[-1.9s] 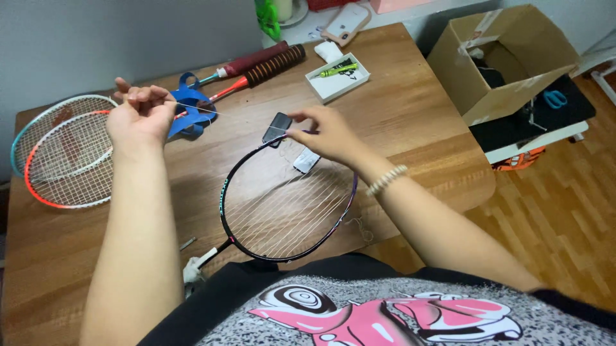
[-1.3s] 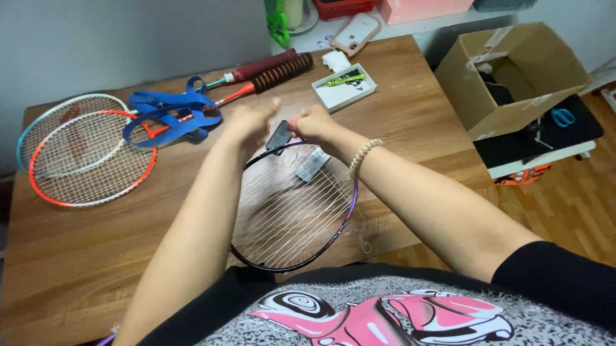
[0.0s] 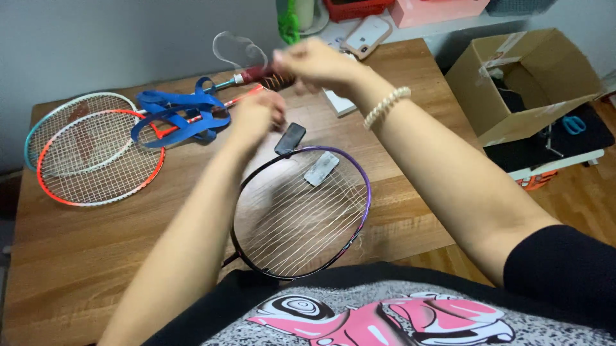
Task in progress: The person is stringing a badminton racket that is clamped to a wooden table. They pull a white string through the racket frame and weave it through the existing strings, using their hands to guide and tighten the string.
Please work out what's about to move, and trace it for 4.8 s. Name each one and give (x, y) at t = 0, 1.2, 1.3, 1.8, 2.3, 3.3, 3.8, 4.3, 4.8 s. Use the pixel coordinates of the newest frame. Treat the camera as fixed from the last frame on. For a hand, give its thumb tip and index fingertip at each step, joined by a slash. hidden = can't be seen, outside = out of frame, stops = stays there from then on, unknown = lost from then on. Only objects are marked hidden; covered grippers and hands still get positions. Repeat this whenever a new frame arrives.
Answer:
white racket string: (269, 72) (273, 61) (271, 84) (246, 91) (295, 81) (307, 122) (287, 61) (292, 119) (266, 112)
left hand: (273, 113)/(280, 106) (249, 92)/(261, 102) (293, 109)/(306, 120) (189, 65)/(175, 56) (285, 91)/(303, 97) (312, 127)/(312, 137) (292, 88)/(297, 98) (263, 78)/(259, 82) (253, 88)/(254, 87)
right hand: (274, 58)/(275, 75) (266, 35)/(265, 55) (248, 24)/(245, 44) (291, 116)/(297, 134) (285, 3)/(282, 20) (309, 112)/(309, 98) (296, 36)/(298, 46) (299, 122)/(298, 128) (318, 111)/(313, 115)

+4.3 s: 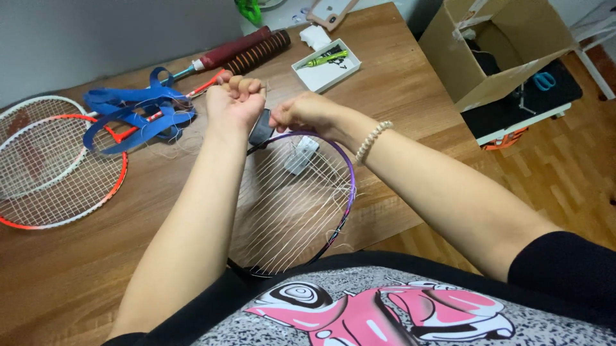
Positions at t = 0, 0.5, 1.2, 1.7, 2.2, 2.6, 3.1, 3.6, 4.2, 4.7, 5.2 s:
white racket string: (265, 115) (236, 109) (362, 218) (365, 231) (351, 228) (351, 228) (377, 217) (395, 235) (406, 233) (417, 225) (387, 227)
left hand: (228, 72)/(223, 77) (218, 84)/(219, 84) (226, 111)/(236, 113) (216, 122)/(226, 123) (241, 132)/(245, 140) (328, 208)/(322, 229) (372, 227)/(372, 220) (374, 235)/(375, 229) (372, 231)/(379, 227) (372, 233)/(390, 233) (363, 231)/(370, 236)
right hand: (273, 119)/(272, 126) (291, 107)/(287, 111) (375, 217)/(368, 219) (412, 250)/(410, 258) (385, 230)/(376, 213) (350, 220)/(346, 219) (393, 220)/(389, 219) (413, 239)/(416, 240) (432, 227)/(416, 221) (473, 212)/(472, 213) (508, 232)/(516, 242)

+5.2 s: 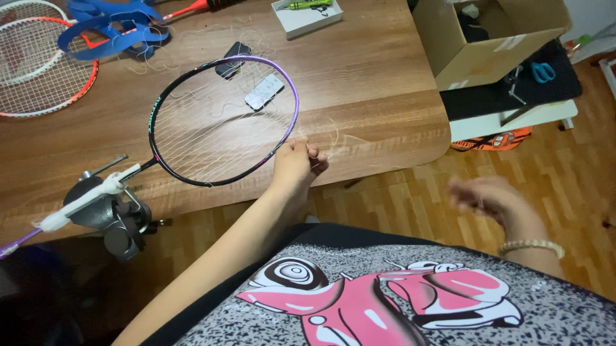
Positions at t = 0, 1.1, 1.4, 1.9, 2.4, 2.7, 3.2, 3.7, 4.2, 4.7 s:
white racket string: (329, 137) (377, 151) (405, 146) (392, 151) (391, 143) (371, 132) (364, 124) (373, 129) (378, 138) (367, 142)
left hand: (304, 137)/(310, 144) (308, 133)/(310, 135) (310, 134)/(312, 139) (407, 160)/(403, 132) (392, 145)/(393, 144) (366, 120)/(371, 119) (354, 111)/(359, 108) (355, 122)/(358, 115) (357, 127)/(361, 127) (358, 135)/(364, 141)
right hand: (459, 178)/(465, 188) (460, 140)/(442, 143) (479, 139)/(464, 135) (433, 135)/(417, 134) (416, 123)/(401, 127) (395, 125)/(366, 140) (371, 147)/(373, 153) (402, 136)/(409, 147) (415, 117)/(391, 110) (382, 131)/(378, 131)

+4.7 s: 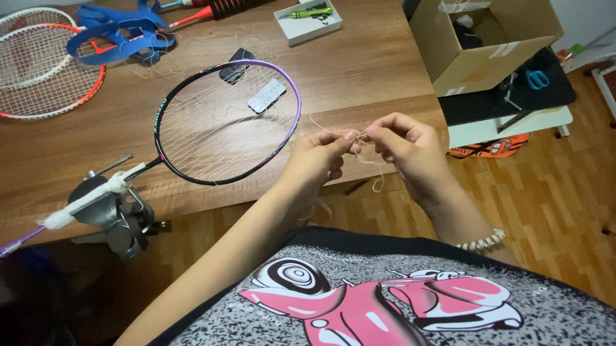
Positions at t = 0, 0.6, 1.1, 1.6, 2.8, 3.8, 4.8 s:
white racket string: (360, 142) (356, 144) (355, 147) (362, 140) (356, 137) (366, 142) (346, 127)
left hand: (351, 135)/(357, 141) (346, 131)/(355, 137) (350, 137)/(361, 144) (357, 136)/(359, 143) (335, 135)/(336, 141) (318, 129)/(321, 134) (294, 94)/(295, 100)
right hand: (374, 131)/(370, 131) (383, 123)/(373, 133) (377, 126)/(370, 142) (384, 125)/(377, 127) (436, 104)/(418, 128) (422, 115)/(412, 126) (415, 124)/(374, 140)

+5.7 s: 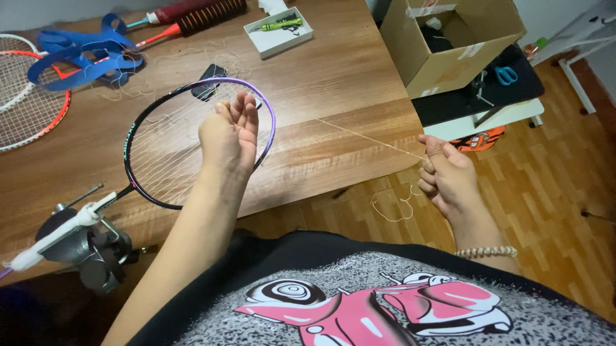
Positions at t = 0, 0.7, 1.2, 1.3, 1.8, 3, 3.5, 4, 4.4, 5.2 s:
white racket string: (361, 136) (282, 125) (188, 57) (197, 34) (139, 18) (201, 51) (179, 22) outside (144, 2) (211, 40)
left hand: (217, 101)/(229, 102) (304, 170)/(285, 186) (171, 55)/(176, 66) (192, 57)/(193, 66) outside (174, 29)/(176, 27) outside outside/(203, 10) outside (211, 39)/(217, 44)
right hand: (432, 139)/(420, 141) (287, 84)/(293, 97) (192, 32)/(208, 52) outside/(199, 10) outside/(177, 22) (198, 48)/(205, 61) (201, 31)/(194, 27) unknown

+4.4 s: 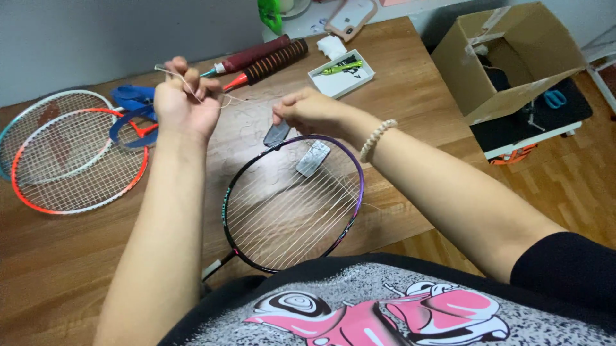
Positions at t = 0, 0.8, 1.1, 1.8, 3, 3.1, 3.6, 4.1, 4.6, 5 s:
white racket string: (236, 100) (288, 116) (273, 136) (217, 136) (277, 189) (281, 195) (338, 222) (355, 249) (370, 255) (367, 258)
left hand: (171, 59)/(184, 66) (284, 113)/(291, 117) (249, 109)/(258, 109) (124, 121)/(126, 118) (213, 160)/(220, 150) (214, 167)/(223, 157) (270, 238)/(276, 224) (347, 249)/(353, 245) (368, 250)/(369, 253) (386, 277)/(382, 277)
right hand: (274, 113)/(279, 127) (288, 97)/(283, 102) (281, 129)/(288, 139) (309, 122)/(306, 123) (340, 202)/(343, 212) (341, 206)/(344, 216) (355, 206)/(352, 211) (359, 238)/(370, 246) (371, 252)/(365, 252) (368, 256)/(362, 254)

